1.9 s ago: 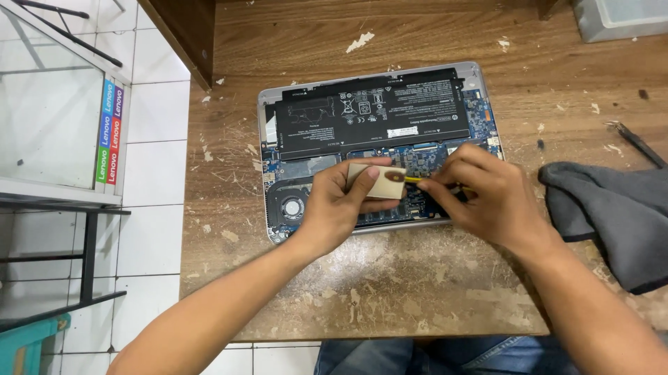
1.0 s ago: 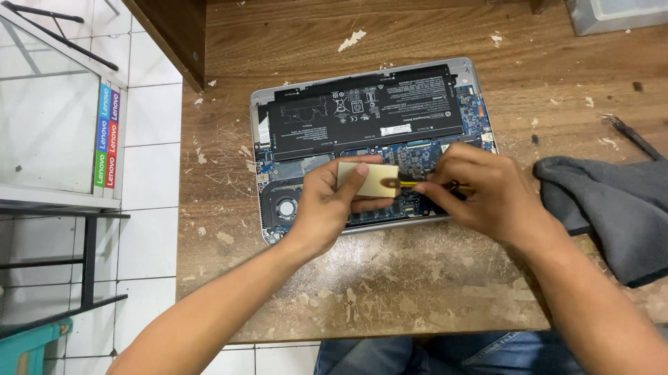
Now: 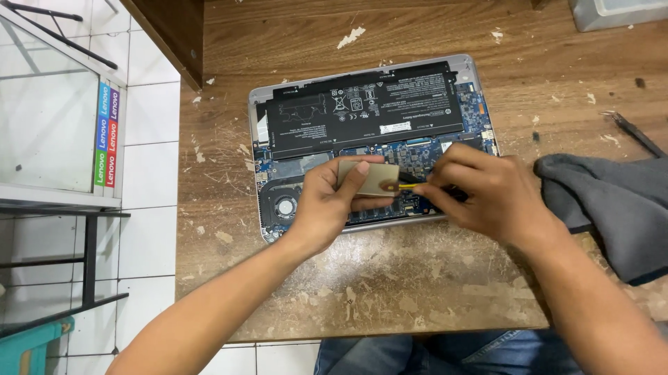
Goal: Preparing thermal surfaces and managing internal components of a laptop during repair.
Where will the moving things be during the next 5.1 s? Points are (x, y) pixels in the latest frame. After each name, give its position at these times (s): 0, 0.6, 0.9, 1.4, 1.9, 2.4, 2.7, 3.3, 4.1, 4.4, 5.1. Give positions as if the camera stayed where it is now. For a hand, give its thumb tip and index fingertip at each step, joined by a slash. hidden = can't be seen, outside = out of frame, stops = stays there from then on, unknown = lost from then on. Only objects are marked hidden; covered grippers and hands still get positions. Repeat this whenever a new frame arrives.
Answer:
rectangular metal shield plate: (369, 179) (374, 184) (374, 181) (377, 183) (370, 179) (371, 181) (370, 178) (376, 184) (382, 194) (387, 196) (378, 183)
small yellow-handled brush: (413, 186) (420, 174) (410, 195) (408, 198) (411, 194) (400, 197) (413, 187) (417, 176) (412, 181) (403, 186) (416, 173)
left hand: (368, 167)/(385, 163) (372, 169)/(388, 168) (374, 170)/(391, 167) (377, 174)/(394, 170) (368, 166)/(386, 163) (367, 166)/(388, 161) (368, 163)/(387, 163) (373, 172)/(395, 170) (395, 200)/(401, 175) (401, 205)/(407, 185) (387, 185)/(395, 168)
right hand: (418, 188)/(439, 188) (424, 181)/(444, 183) (416, 193)/(436, 192) (414, 195)/(434, 193) (418, 197)/(437, 194) (409, 196)/(424, 200) (418, 187)/(443, 188) (422, 180)/(446, 183) (417, 182)/(439, 186) (405, 189)/(426, 189) (421, 180)/(440, 181)

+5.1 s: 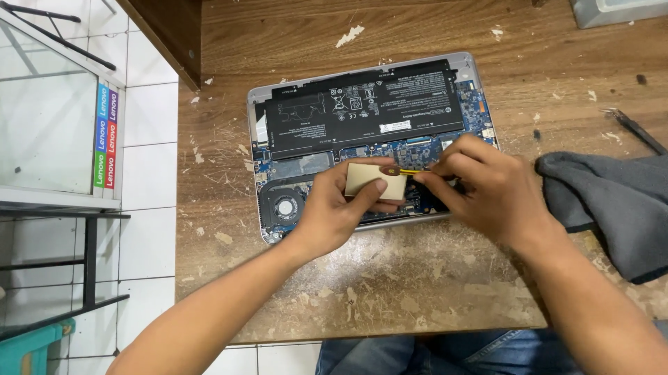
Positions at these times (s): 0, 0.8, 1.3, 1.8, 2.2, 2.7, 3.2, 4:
rectangular metal shield plate: (376, 182) (375, 181) (379, 195) (373, 178) (372, 179) (373, 182) stops
small yellow-handled brush: (414, 172) (417, 171) (394, 190) (418, 169) stops
left hand: (385, 185)/(393, 167) (378, 178)/(392, 164) (397, 203)/(404, 171) (379, 180)/(387, 160) (380, 181)/(388, 164) (380, 182)/(387, 165) (382, 184)/(390, 169) (375, 174)/(395, 171)
right hand: (419, 179)/(439, 180) (421, 176)/(443, 178) (398, 192)/(417, 193) (422, 175)/(441, 178) (425, 178)/(447, 181) (427, 177)/(450, 181) (429, 176)/(451, 179) (423, 179)/(446, 180)

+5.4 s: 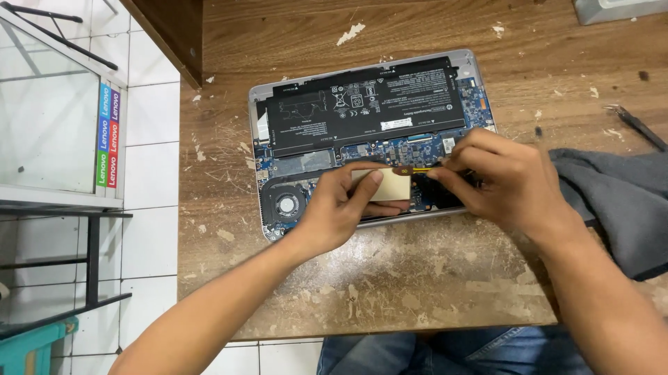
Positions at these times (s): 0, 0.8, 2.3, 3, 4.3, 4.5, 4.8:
rectangular metal shield plate: (382, 185) (392, 197) (380, 177) (379, 176) (397, 198) (397, 195) (398, 193)
small yellow-handled brush: (426, 171) (410, 184) (422, 162) (425, 163) (419, 181) (422, 166) (418, 175)
left hand: (383, 178)/(397, 172) (394, 193)/(410, 186) (387, 181)/(396, 167) (377, 171)/(393, 160) (396, 239)/(405, 156) (399, 236)/(404, 155) (401, 234)/(400, 155)
right hand: (434, 174)/(459, 177) (415, 184)/(437, 187) (427, 165)/(449, 171) (429, 168)/(452, 172) (422, 183)/(444, 187) (425, 170)/(444, 178) (419, 180)/(437, 184)

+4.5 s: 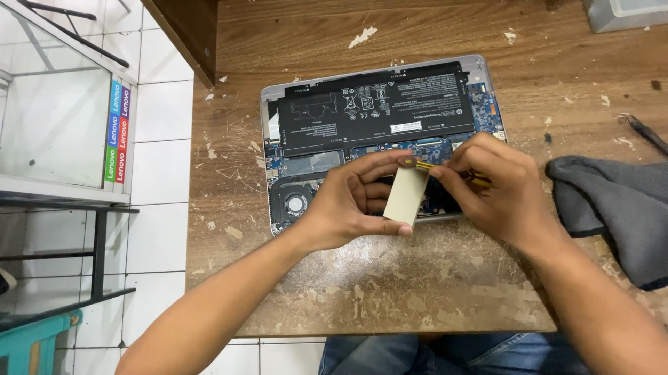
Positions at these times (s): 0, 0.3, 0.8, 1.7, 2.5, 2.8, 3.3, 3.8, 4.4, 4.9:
rectangular metal shield plate: (406, 195) (407, 193) (403, 182) (402, 174) (392, 172) (395, 174) (408, 183) (410, 192) (410, 191) (405, 183)
small yellow-handled brush: (431, 167) (426, 176) (418, 184) (420, 200) (423, 200) (428, 185) (419, 203) (433, 166) (432, 172) (439, 163)
left hand: (407, 235)/(413, 155) (409, 233)/(409, 156) (409, 225)/(403, 148) (411, 218)/(395, 145) (406, 215)/(377, 147) (407, 215)/(383, 148) (410, 226)/(405, 153) (413, 227)/(412, 157) (412, 230)/(411, 160) (409, 221)/(400, 154)
right hand: (433, 171)/(453, 179) (427, 181)/(445, 186) (422, 192)/(440, 192) (427, 207)/(445, 205) (429, 204)/(451, 206) (435, 191)/(458, 193) (429, 200)/(452, 199) (436, 169)/(460, 176) (436, 175)/(466, 181) (444, 167)/(470, 178)

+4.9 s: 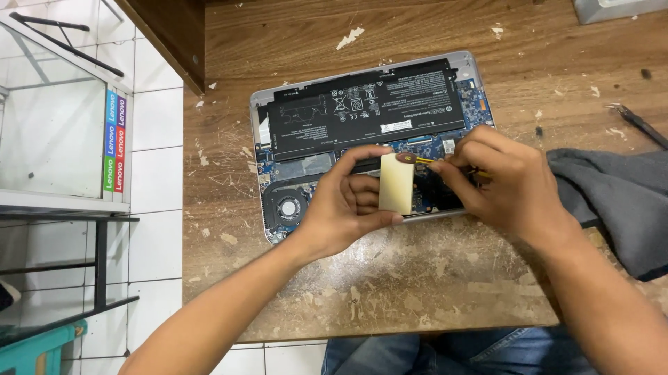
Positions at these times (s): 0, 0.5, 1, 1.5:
small yellow-handled brush: (429, 161) (429, 162) (428, 173) (417, 192)
right hand: (434, 165)/(460, 176) (436, 167)/(458, 174) (435, 179)/(456, 180) (426, 189)/(447, 188)

